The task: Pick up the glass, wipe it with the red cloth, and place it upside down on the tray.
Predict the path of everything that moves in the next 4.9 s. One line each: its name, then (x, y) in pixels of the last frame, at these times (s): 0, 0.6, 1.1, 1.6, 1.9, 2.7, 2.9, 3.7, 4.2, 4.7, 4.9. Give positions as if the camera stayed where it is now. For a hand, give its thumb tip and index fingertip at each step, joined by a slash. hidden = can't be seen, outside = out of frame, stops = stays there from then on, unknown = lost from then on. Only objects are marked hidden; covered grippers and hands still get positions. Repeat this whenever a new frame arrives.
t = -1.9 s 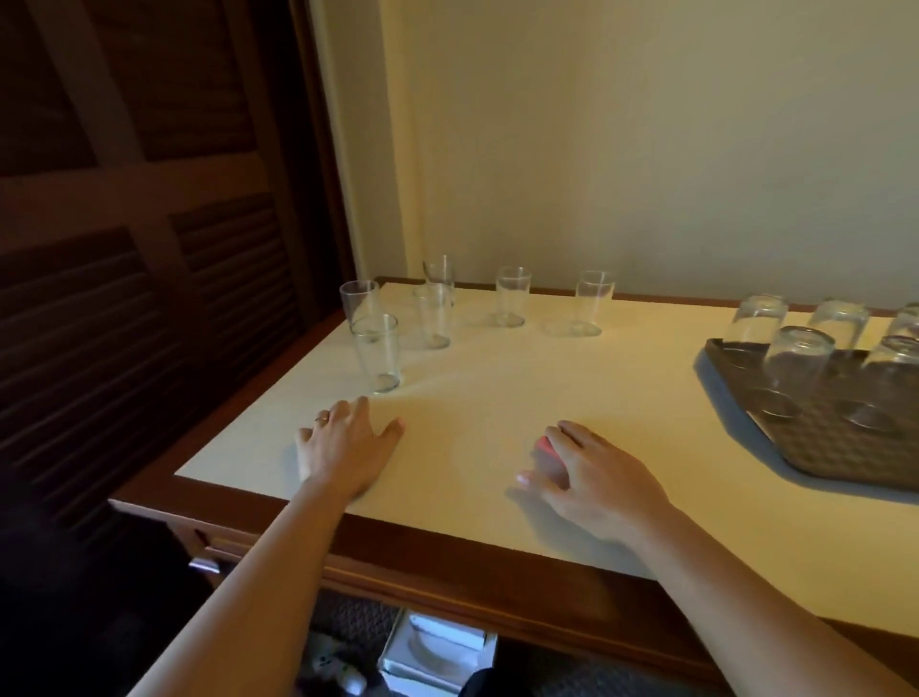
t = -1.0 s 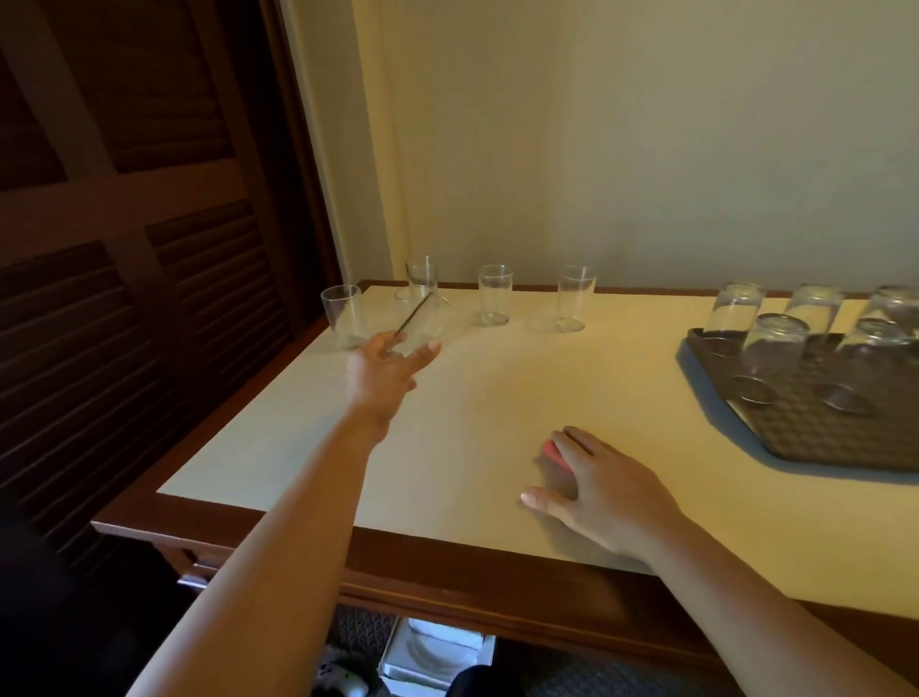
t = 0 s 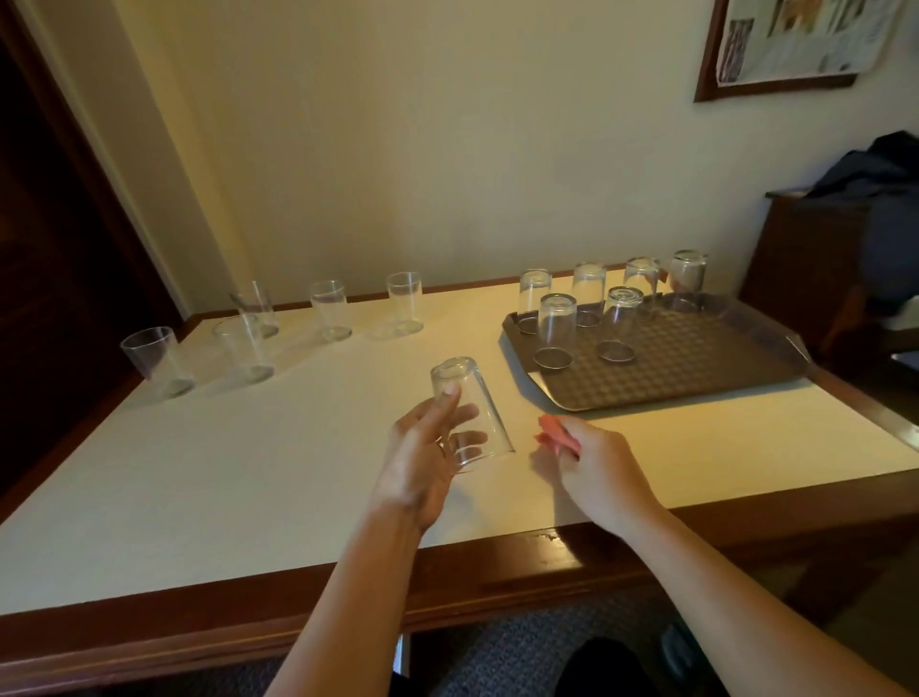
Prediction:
clear drinking glass: (471, 411) (528, 408) (514, 389) (515, 385) (503, 381) (522, 388) (515, 383) (507, 386) (538, 394) (512, 380) (532, 393)
red cloth: (557, 435) (553, 387) (543, 403) (552, 413) (538, 425) (556, 416) (547, 425) (541, 437) (568, 419) (539, 430) (562, 417)
left hand: (461, 385)/(468, 401) (517, 383)/(532, 369) (532, 361)/(532, 360) (507, 352)/(531, 357) (510, 350)/(516, 358) (513, 349)/(534, 342) (524, 353)/(517, 343) (515, 353)/(517, 347) (523, 366)/(540, 350) (523, 364)/(523, 343) (512, 366)/(531, 347)
right hand: (552, 445)/(538, 424) (552, 366)/(536, 344) (549, 369)/(535, 343) (553, 386)/(536, 355) (540, 393)/(522, 370) (558, 378)/(550, 348) (556, 380)/(547, 348) (545, 399)/(539, 362) (576, 374)/(578, 343) (553, 388)/(548, 351) (574, 369)/(572, 336)

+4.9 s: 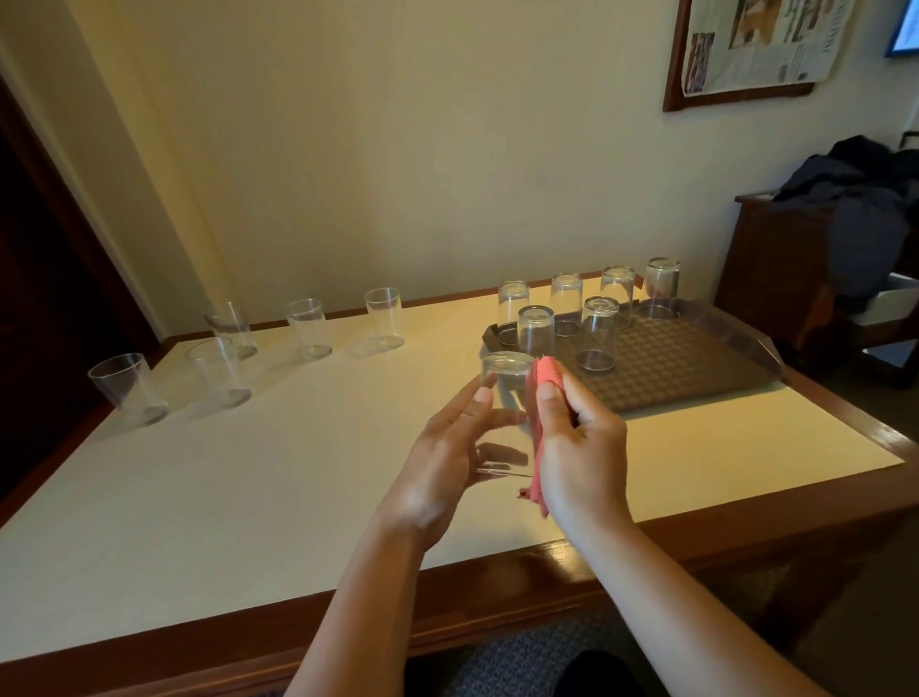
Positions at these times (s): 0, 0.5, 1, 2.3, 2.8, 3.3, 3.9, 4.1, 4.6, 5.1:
clear drinking glass: (507, 412) (487, 397) (502, 411) (491, 394) (492, 399) (508, 403) (504, 403) (504, 404) (496, 407) (518, 412)
red cloth: (540, 434) (519, 450) (535, 438) (521, 458) (526, 460) (540, 444) (535, 457) (534, 450) (529, 466) (552, 437)
left hand: (486, 386)/(506, 364) (496, 373)/(497, 354) (486, 376)/(507, 358) (498, 365)/(513, 379) (493, 375)/(516, 380) (507, 386)/(503, 366) (486, 374)/(506, 360) (522, 387)/(509, 364) (500, 384)/(500, 357) (509, 389)/(500, 354)
right hand: (548, 386)/(546, 353) (528, 410)/(515, 376) (539, 393)/(535, 364) (531, 417)/(525, 382) (533, 415)/(528, 382) (548, 402)/(553, 366) (541, 415)/(541, 379) (544, 404)/(541, 369) (536, 419)/(528, 384) (562, 390)/(562, 357)

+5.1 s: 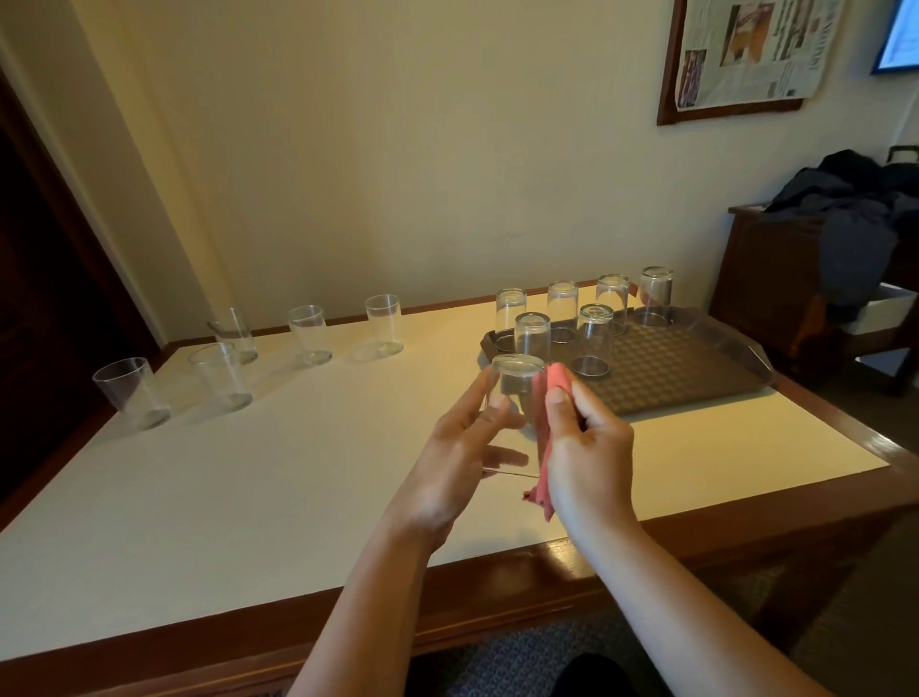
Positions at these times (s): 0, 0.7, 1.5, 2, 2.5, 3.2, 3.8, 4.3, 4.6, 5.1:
clear drinking glass: (514, 414) (508, 405) (516, 406) (489, 390) (495, 384) (488, 388) (486, 386) (495, 387) (503, 423) (492, 434)
red cloth: (547, 438) (538, 440) (547, 431) (516, 451) (527, 432) (522, 447) (520, 440) (531, 450) (553, 413) (492, 401)
left hand: (506, 392)/(497, 358) (502, 377)/(516, 355) (512, 383)/(511, 357) (497, 365)/(496, 358) (487, 360)/(492, 337) (497, 369)/(507, 358) (509, 374)/(484, 344) (481, 363)/(500, 345) (534, 443)/(514, 390) (520, 460)/(490, 395)
right hand: (556, 392)/(557, 361) (549, 390)/(548, 358) (561, 383)/(565, 351) (525, 408)/(532, 369) (538, 382)/(539, 346) (531, 396)/(527, 365) (531, 393)/(531, 359) (537, 407)/(529, 373) (530, 357)/(510, 370) (508, 403)/(485, 399)

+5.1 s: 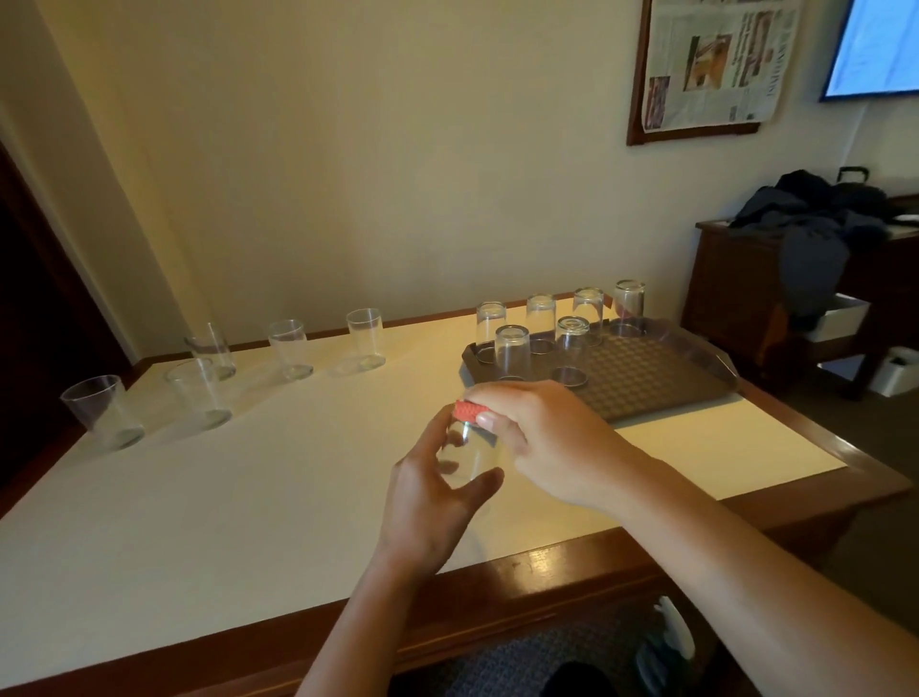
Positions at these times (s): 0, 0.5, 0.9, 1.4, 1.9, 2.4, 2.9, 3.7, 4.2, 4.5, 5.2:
clear drinking glass: (472, 446) (474, 457) (463, 456) (471, 457) (466, 448) (488, 451) (493, 445) (499, 429) (515, 437) (519, 426) (607, 361)
red cloth: (471, 414) (477, 416) (448, 426) (477, 418) (478, 432) (481, 413) (505, 411) (511, 411) (515, 407) (604, 447) (684, 434)
left hand: (500, 470)/(470, 407) (501, 482)/(468, 421) (496, 479)/(462, 425) (498, 482)/(468, 420) (495, 473)/(471, 411) (519, 476)/(489, 414) (523, 474)/(490, 407) (522, 459)/(503, 389) (541, 466)/(526, 402) (545, 451)/(531, 405) (628, 359)/(593, 332)
right hand: (486, 415)/(464, 412) (489, 413)/(475, 420) (467, 424)/(450, 424) (495, 416)/(469, 409) (498, 434)/(466, 412) (514, 422)/(485, 409) (524, 407)/(500, 397) (526, 415)/(502, 385) (534, 415)/(510, 385) (612, 426)/(594, 408) (666, 454)/(678, 428)

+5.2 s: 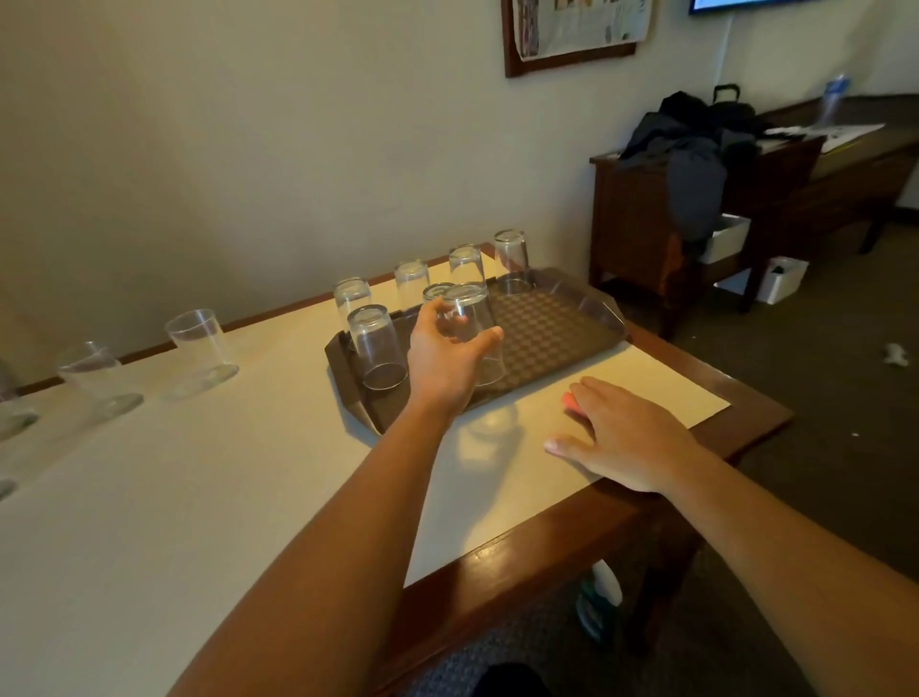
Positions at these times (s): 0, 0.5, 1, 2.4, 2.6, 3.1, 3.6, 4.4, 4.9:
clear drinking glass: (474, 333) (508, 333) (513, 324) (498, 301) stops
left hand: (495, 328)/(456, 301) (530, 332)/(486, 297) (518, 340)/(525, 285) (467, 311)/(461, 284) (493, 308)/(491, 257) (499, 313)/(505, 273) (461, 324)/(464, 279) (192, 478)/(179, 461) (214, 369)/(187, 374)
right hand: (545, 435)/(563, 395) (545, 430)/(563, 381) (546, 431)/(563, 390) (547, 431)/(560, 380) (547, 433)/(559, 381) (550, 430)/(561, 378) (541, 434)/(557, 385) (235, 532)/(273, 455) (212, 498)/(254, 415)

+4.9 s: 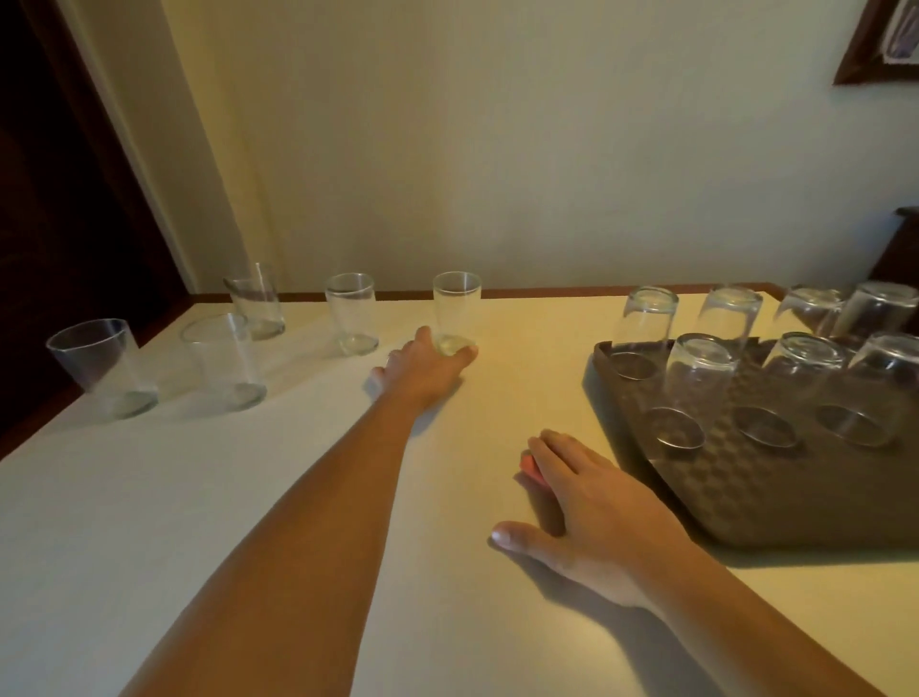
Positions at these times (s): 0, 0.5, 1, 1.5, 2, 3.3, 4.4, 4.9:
clear drinking glass: (457, 312) (457, 311) (475, 380) (442, 531) (582, 614) (765, 602) (833, 642) (763, 598)
red cloth: (531, 466) (531, 466) (531, 466) (601, 520) (608, 439) (634, 478) (641, 508) (629, 489)
left hand: (473, 344)/(434, 337) (487, 328)/(448, 316) (488, 398)/(441, 370) (379, 472)/(443, 464) (578, 559)/(584, 543) (851, 594)/(722, 458) outside/(841, 488) (786, 535)/(752, 459)
right hand: (497, 525)/(529, 424) (496, 526)/(526, 428) (526, 569)/(552, 465) (668, 648)/(646, 603) (731, 575)/(722, 492) outside outside outside

